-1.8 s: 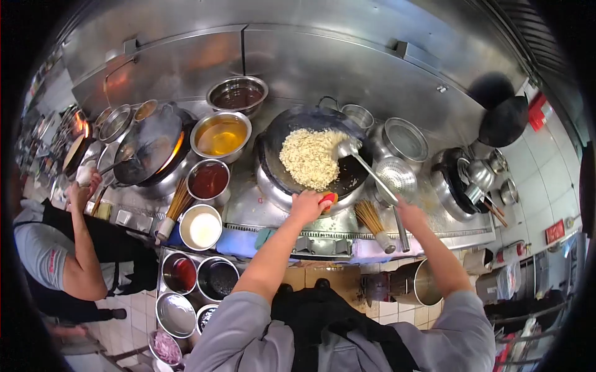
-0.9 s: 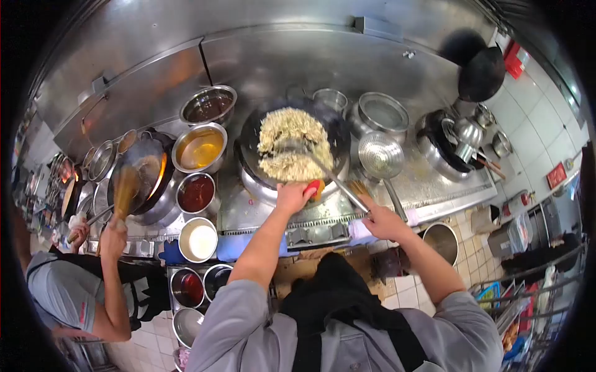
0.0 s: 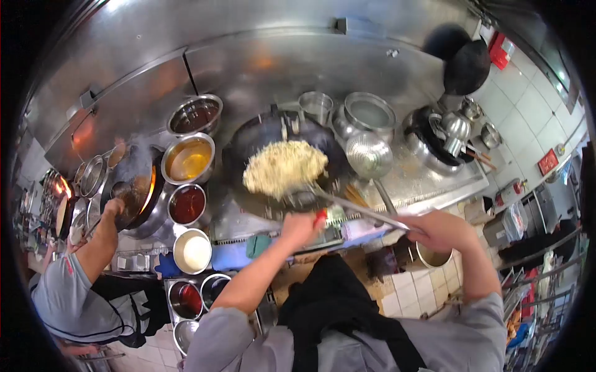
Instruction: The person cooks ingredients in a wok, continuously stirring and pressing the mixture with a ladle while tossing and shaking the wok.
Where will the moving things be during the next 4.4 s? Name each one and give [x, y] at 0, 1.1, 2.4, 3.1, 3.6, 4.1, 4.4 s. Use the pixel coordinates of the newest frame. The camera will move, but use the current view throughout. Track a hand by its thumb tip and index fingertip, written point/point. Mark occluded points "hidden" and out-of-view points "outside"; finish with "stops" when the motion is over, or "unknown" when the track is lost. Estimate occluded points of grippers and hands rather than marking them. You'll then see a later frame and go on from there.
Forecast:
large black wok: [285, 166] [277, 153] [286, 160] [283, 157] [281, 150] [286, 149] [288, 147]
long steel ladle with wooden handle: [352, 206] [312, 148] [321, 173] [326, 178] [318, 158] [316, 116] [298, 116]
left hand: [325, 220]/[314, 224] [304, 195]/[297, 194] [323, 213]/[313, 217] [321, 203]/[311, 208] [313, 193]/[306, 191] [315, 197]/[302, 200] [315, 194]/[302, 197]
right hand: [415, 239]/[397, 217] [346, 173]/[340, 162] [362, 203]/[350, 187] [371, 201]/[358, 188] [357, 158]/[347, 155] [340, 63]/[337, 71] [298, 65]/[299, 74]

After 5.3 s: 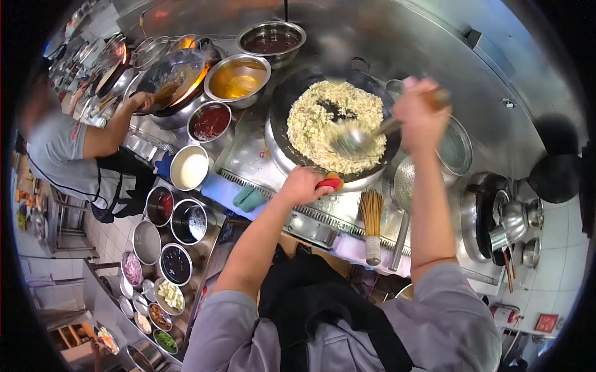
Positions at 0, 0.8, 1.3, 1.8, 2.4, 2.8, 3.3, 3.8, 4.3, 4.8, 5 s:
large black wok: [335, 125] [320, 148] [305, 178] [307, 151] [320, 146] [321, 139] [321, 154] [315, 149] [327, 123] [333, 123] [336, 123]
long steel ladle with wooden handle: [386, 127] [377, 199] [367, 204] [372, 199] [340, 167] [344, 172] [360, 176] [362, 114] [370, 124] [355, 117] [377, 96]
left hand: [331, 188]/[317, 182] [335, 223]/[328, 221] [325, 254]/[310, 248] [342, 215]/[327, 211] [325, 230]/[312, 226] [332, 214]/[322, 211] [324, 236]/[309, 233] [335, 230]/[332, 218] [327, 198]/[329, 184] [329, 189]/[321, 180] [332, 188]/[322, 182]
right hand: [405, 75]/[408, 95] [476, 169]/[464, 193] [467, 129]/[460, 155] [493, 138]/[484, 165] [418, 143]/[416, 161] [419, 150]/[418, 166] [430, 166]/[429, 181] [463, 64]/[451, 85] [421, 52]/[424, 72] [373, 74]/[381, 90] [430, 44]/[425, 59]

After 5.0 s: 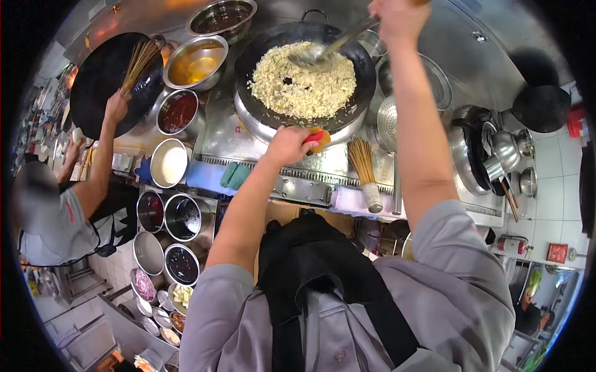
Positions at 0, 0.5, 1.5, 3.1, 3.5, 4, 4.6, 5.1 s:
large black wok: [305, 78] [305, 77] [296, 83] [304, 79] [303, 82] [305, 78] [301, 78] [281, 130]
long steel ladle with wooden handle: [343, 39] [335, 35] [327, 89] [324, 135] [336, 123] [333, 63] [317, 100] [369, 213]
left hand: [316, 143]/[304, 140] [316, 144]/[305, 136] [314, 146]/[302, 141] [310, 145]/[300, 139] [311, 144]/[301, 140] [312, 145]/[300, 139] [308, 144]/[298, 141] [324, 193]/[305, 193]
right hand: outside outside [343, 46]/[354, 64] [358, 185]/[345, 175] [350, 169]/[349, 152] [379, 90]/[364, 71] [336, 137]/[337, 120] [421, 282]/[415, 243]

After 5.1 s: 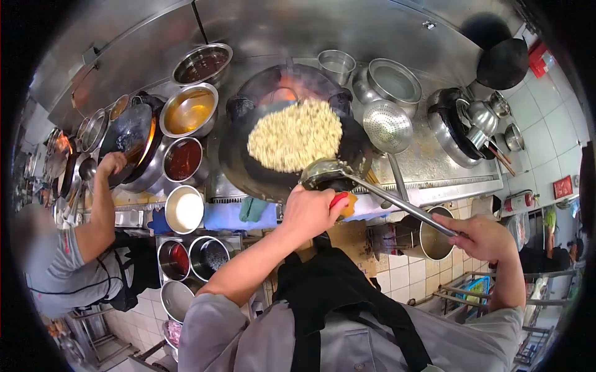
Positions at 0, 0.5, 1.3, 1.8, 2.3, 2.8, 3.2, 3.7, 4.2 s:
large black wok: [293, 151] [289, 123] [285, 110] [289, 110] [294, 103] [291, 144] [287, 127] [293, 118] [284, 110]
long steel ladle with wooden handle: [386, 196] [336, 152] [370, 157] [316, 121] [306, 139] [390, 192] [333, 140] [334, 141] [387, 135]
left hand: [343, 194]/[327, 200] [330, 180]/[319, 182] [306, 163]/[295, 164] [297, 162]/[288, 160] [306, 162]/[294, 164] [340, 180]/[324, 184] [329, 187]/[320, 186] [330, 188]/[321, 187] [302, 160]/[294, 159]
right hand: [448, 237]/[431, 207] [375, 195]/[364, 167] [409, 184]/[403, 171] [357, 147]/[349, 132] [337, 169]/[336, 155] [446, 231]/[430, 202] [372, 184]/[361, 159] [375, 183]/[363, 162] [422, 166]/[414, 149]

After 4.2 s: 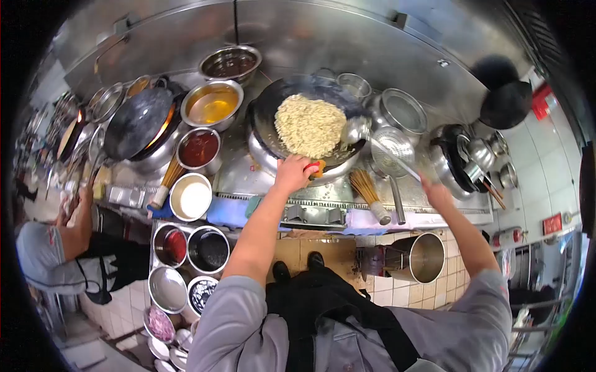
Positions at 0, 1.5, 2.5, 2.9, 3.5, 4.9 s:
large black wok: [307, 120] [314, 129] [310, 124] [312, 120] [312, 119] [320, 121]
long steel ladle with wooden handle: [393, 158] [349, 152] [368, 138] [351, 138] [342, 143] [354, 125]
left hand: [317, 169]/[308, 167] [339, 195]/[331, 194] [335, 177]/[324, 178] [322, 168]/[315, 163] [320, 169]/[314, 165] [326, 171]/[315, 170]
right hand: [421, 189]/[416, 173] [387, 196]/[377, 174] [399, 189]/[397, 165] [376, 177]/[369, 164] [363, 170]/[361, 160] [371, 159]/[370, 144]

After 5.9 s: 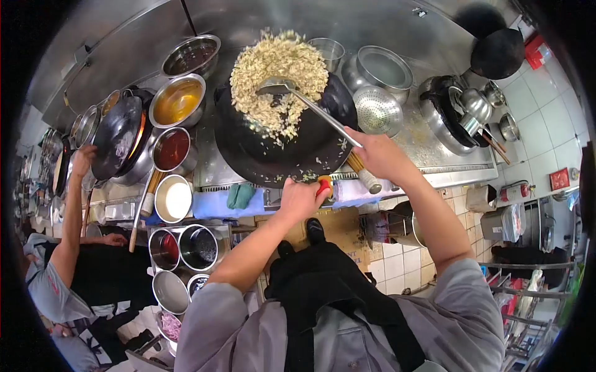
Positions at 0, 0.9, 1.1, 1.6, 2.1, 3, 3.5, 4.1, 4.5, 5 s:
large black wok: [286, 128] [272, 99] [271, 97] [272, 95] [276, 91] [273, 118] [270, 108] [274, 95] [277, 93] [279, 118]
long steel ladle with wooden handle: [320, 113] [339, 152] [350, 108] [337, 118] [322, 131] [349, 170] [317, 136] [295, 126] [301, 102] [372, 168]
left hand: [325, 180]/[314, 182] [302, 148]/[293, 147] [297, 144]/[287, 143] [292, 143]/[284, 146] [299, 142]/[289, 146] [313, 169]/[300, 173] [306, 161]/[295, 163] [291, 145]/[283, 143] [292, 145]/[281, 150] [319, 163]/[303, 167]
right hand: [359, 153]/[348, 131] [379, 187]/[373, 168] [382, 146]/[378, 128] [369, 142]/[360, 130] [366, 185]/[362, 157] [406, 208]/[386, 179] [354, 184]/[348, 160] [326, 159]/[323, 144] [324, 136]/[323, 129] [438, 220]/[420, 184]

